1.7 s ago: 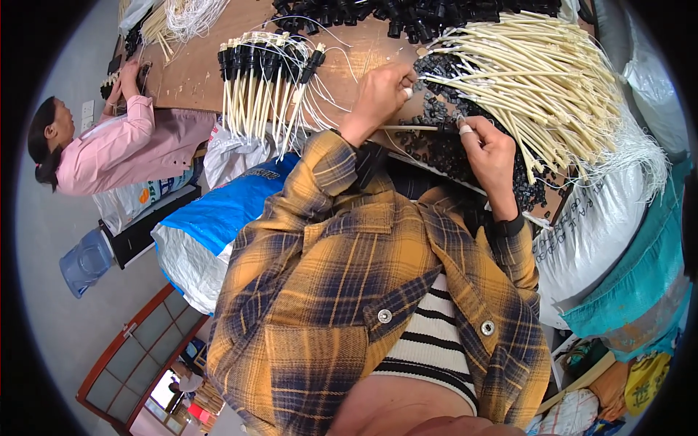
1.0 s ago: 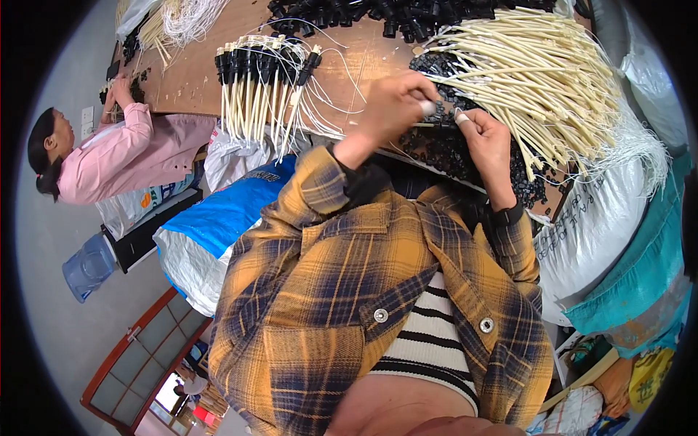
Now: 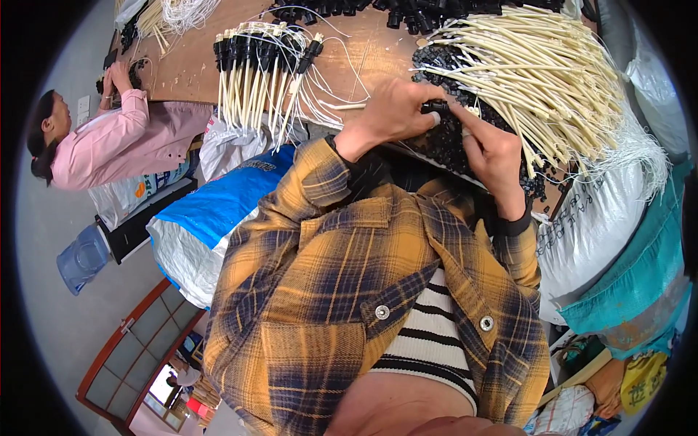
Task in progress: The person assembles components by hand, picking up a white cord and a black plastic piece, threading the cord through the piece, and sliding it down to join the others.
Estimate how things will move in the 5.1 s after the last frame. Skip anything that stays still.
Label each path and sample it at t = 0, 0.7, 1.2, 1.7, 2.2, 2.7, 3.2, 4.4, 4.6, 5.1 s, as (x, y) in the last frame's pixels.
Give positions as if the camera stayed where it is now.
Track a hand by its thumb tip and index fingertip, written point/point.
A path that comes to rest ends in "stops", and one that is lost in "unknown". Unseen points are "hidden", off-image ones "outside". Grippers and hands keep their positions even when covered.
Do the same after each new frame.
cream sleeved cord with black socket: (423, 108) (284, 60) (295, 64) stops
cream sleeved cord: hidden hidden hidden (457, 75) (379, 85) (401, 95) (378, 92) (417, 119) (422, 117) (388, 107)
black plastic socket housing: hidden hidden (390, 32) (390, 48) (461, 114) (428, 83) (428, 95) (446, 122) (450, 122) (441, 108)
small black plastic clip: hidden hidden hidden hidden hidden hidden hidden (404, 63) (391, 64) (415, 78)
left hand: (435, 114)/(448, 102) (295, 55)/(282, 45) (381, 32)/(396, 19) (391, 56)/(398, 35) (445, 125)/(479, 118) (435, 94)/(442, 81) (416, 97)/(431, 82) (402, 67)/(409, 54) (390, 65)/(402, 46) (454, 104)/(462, 102)
right hand: (469, 124)/(458, 102) (433, 119)/(432, 89) (519, 113)/(522, 107) (497, 117)/(499, 107) (467, 115)/(471, 102) (441, 121)/(444, 103) (455, 108)/(455, 100) (461, 116)/(461, 112) (468, 115)/(466, 112) (458, 108)/(457, 104)

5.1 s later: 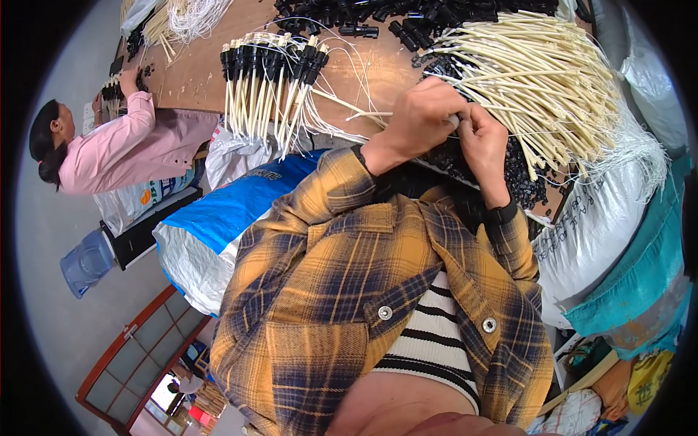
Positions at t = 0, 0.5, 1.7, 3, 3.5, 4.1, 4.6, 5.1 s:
cream sleeved cord: (390, 114) (404, 106) (290, 87) hidden hidden hidden hidden hidden
black plastic socket housing: (441, 115) (430, 101) (313, 60) hidden hidden hidden hidden hidden
cream sleeved cord: (361, 112) (361, 112) (361, 112) (455, 92) (452, 101) (372, 87) (376, 101) (368, 104)
black plastic socket housing: hidden hidden hidden (392, 62) (393, 70) (393, 71) (422, 96) (434, 115)
small black plastic clip: (416, 86) (443, 103) hidden hidden hidden hidden hidden hidden
left hand: (454, 110)/(462, 108) (434, 105)/(441, 92) (320, 60)/(319, 48) (391, 70)/(413, 56) (385, 78)/(412, 62) (399, 85)/(399, 84) (409, 97)/(426, 83) (415, 114)/(440, 99)
right hand: (458, 114)/(457, 110) (456, 119)/(456, 110) (463, 81)/(466, 56) (496, 131)/(496, 128) (492, 138)/(492, 134) (508, 135)/(497, 115) (458, 115)/(457, 103) (449, 122)/(448, 114)

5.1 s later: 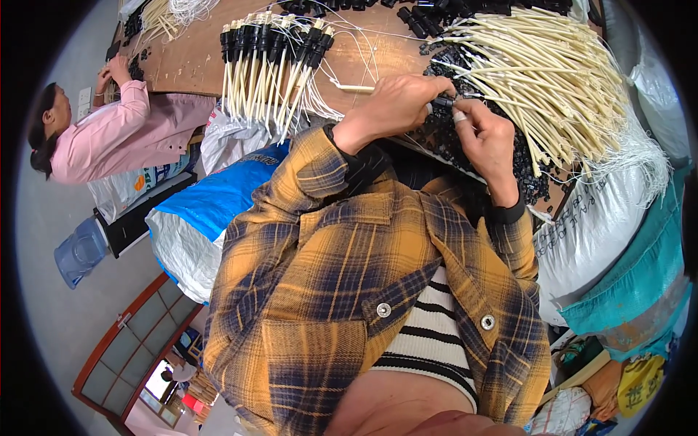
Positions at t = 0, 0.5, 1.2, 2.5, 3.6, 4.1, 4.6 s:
cream sleeved cord: (373, 89) (372, 91) (391, 89) (424, 116) (429, 116) (385, 90) (384, 99)
black plastic socket housing: (441, 105) (440, 107) (439, 91) (456, 121) (460, 120) (457, 109) (455, 98)
small black plastic clip: hidden hidden hidden hidden (398, 67) (455, 94) hidden
left hand: (420, 103)/(448, 89) (423, 105)/(449, 89) (425, 98)/(444, 81) (380, 48)/(378, 41) (394, 69)/(403, 58) (450, 96)/(457, 88) (450, 92)/(462, 78)
right hand: (456, 112)/(455, 104) (461, 115)/(460, 108) (470, 115)/(469, 106) (472, 121)/(469, 115) (471, 115)/(468, 113) (462, 103)/(464, 94) (477, 104)/(473, 93)

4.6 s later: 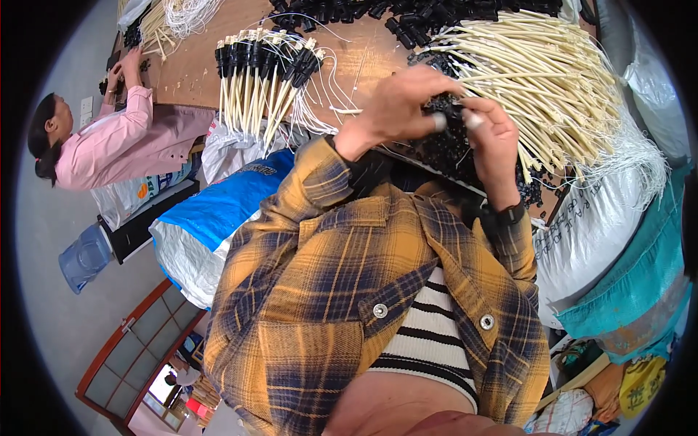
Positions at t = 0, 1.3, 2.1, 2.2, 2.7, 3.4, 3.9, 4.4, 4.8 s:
black plastic socket housing: (442, 106) (302, 61) hidden hidden hidden hidden hidden hidden hidden
cream sleeved cord: hidden hidden (466, 101) (464, 104) (467, 118) (409, 102) (366, 95) (381, 101) (363, 97)
black plastic socket housing: hidden hidden (417, 74) (420, 77) (415, 90) (408, 85) (403, 81) (418, 89) (428, 105)
left hand: (437, 100)/(449, 86) (375, 58)/(378, 36) (404, 77)/(433, 63) (402, 76)/(432, 64) (416, 82)/(431, 82) (445, 111)/(452, 109) (409, 85)/(411, 78) (415, 98)/(424, 86) (408, 105)/(431, 89)
right hand: (464, 111)/(460, 100) (477, 121)/(481, 106) (472, 111)/(472, 100) (469, 113)/(471, 102) (503, 139)/(510, 114) (464, 120)/(470, 108) (536, 118)/(528, 130) (442, 116)/(443, 107) (443, 113)/(443, 104)

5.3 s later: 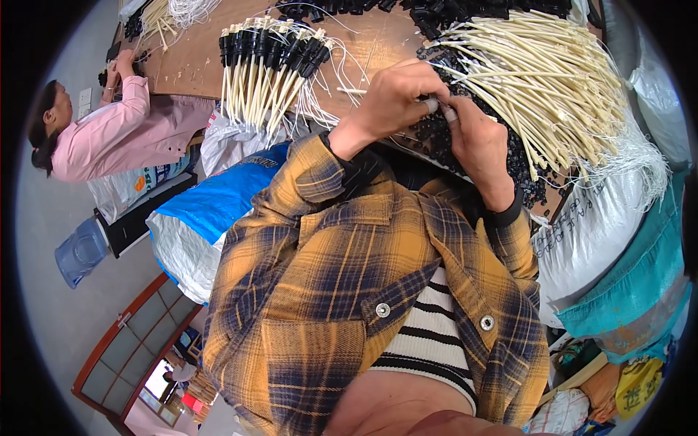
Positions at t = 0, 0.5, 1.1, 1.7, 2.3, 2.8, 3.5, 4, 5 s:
cream sleeved cord: (371, 93) (413, 117) (413, 94) (424, 111) (386, 102) (295, 74) hidden hidden hidden
black plastic socket housing: (441, 109) (445, 118) (455, 99) (456, 111) (437, 100) (314, 44) hidden hidden hidden
cream sleeved cord: hidden hidden hidden hidden hidden hidden (478, 72) (454, 107) (372, 88)
black plastic socket housing: hidden hidden hidden hidden hidden hidden (394, 44) (403, 56) (424, 83)
small black plastic clip: hidden (404, 69) (455, 89) hidden hidden hidden hidden hidden hidden
left hand: (432, 102)/(445, 96) (400, 65)/(415, 48) (450, 99)/(460, 89) (448, 118)/(472, 96) (431, 112)/(445, 85) (319, 35)/(310, 16) (399, 48)/(402, 41) (418, 89)/(439, 87) (412, 86)/(431, 76)
right hand: (447, 110)/(448, 100) (460, 114)/(457, 111) (463, 101)/(465, 97) (490, 110)/(482, 95) (445, 105)/(456, 87) (444, 120)/(448, 103) (507, 110)/(509, 105) (475, 124)/(476, 116) (462, 105)/(462, 94)

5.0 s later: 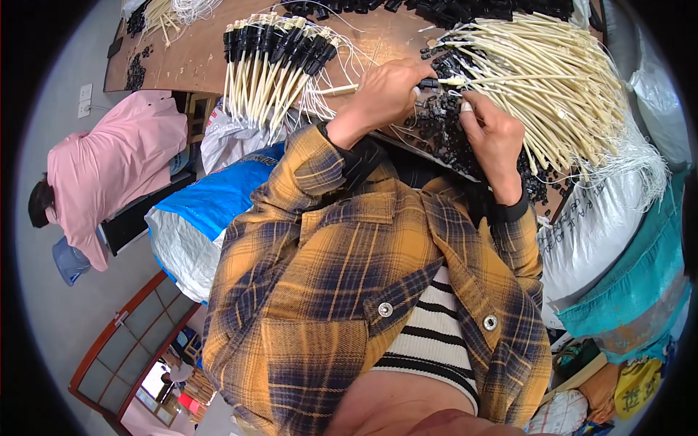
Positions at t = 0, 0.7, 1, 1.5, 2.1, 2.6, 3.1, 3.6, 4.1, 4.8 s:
cream sleeved cord: (376, 86) (372, 90) (368, 98) (432, 114) (430, 116) (415, 108) (398, 99) (397, 100) (383, 97) hidden
black plastic socket housing: (429, 83) (443, 105) (453, 111) (467, 120) (462, 119) (463, 101) (452, 94) (458, 100) (456, 110) hidden
small black plastic clip: hidden hidden hidden hidden (422, 66) (454, 88) (462, 93) hidden hidden hidden
left hand: (417, 85)/(435, 75) (427, 107)/(456, 93) (439, 99)/(447, 98) (420, 72)/(433, 62) (417, 69)/(428, 53) (444, 87)/(454, 82) (458, 89)/(464, 74) (455, 98)/(466, 81) (448, 109)/(458, 102) (347, 32)/(342, 5)
right hand: (466, 104)/(466, 94) (459, 107)/(456, 98) (459, 109)/(457, 100) (484, 123)/(481, 112) (475, 112)/(473, 117) (464, 104)/(462, 111) (461, 104)/(455, 101) (484, 104)/(478, 98) (463, 116)/(468, 104) (462, 111)/(468, 101)

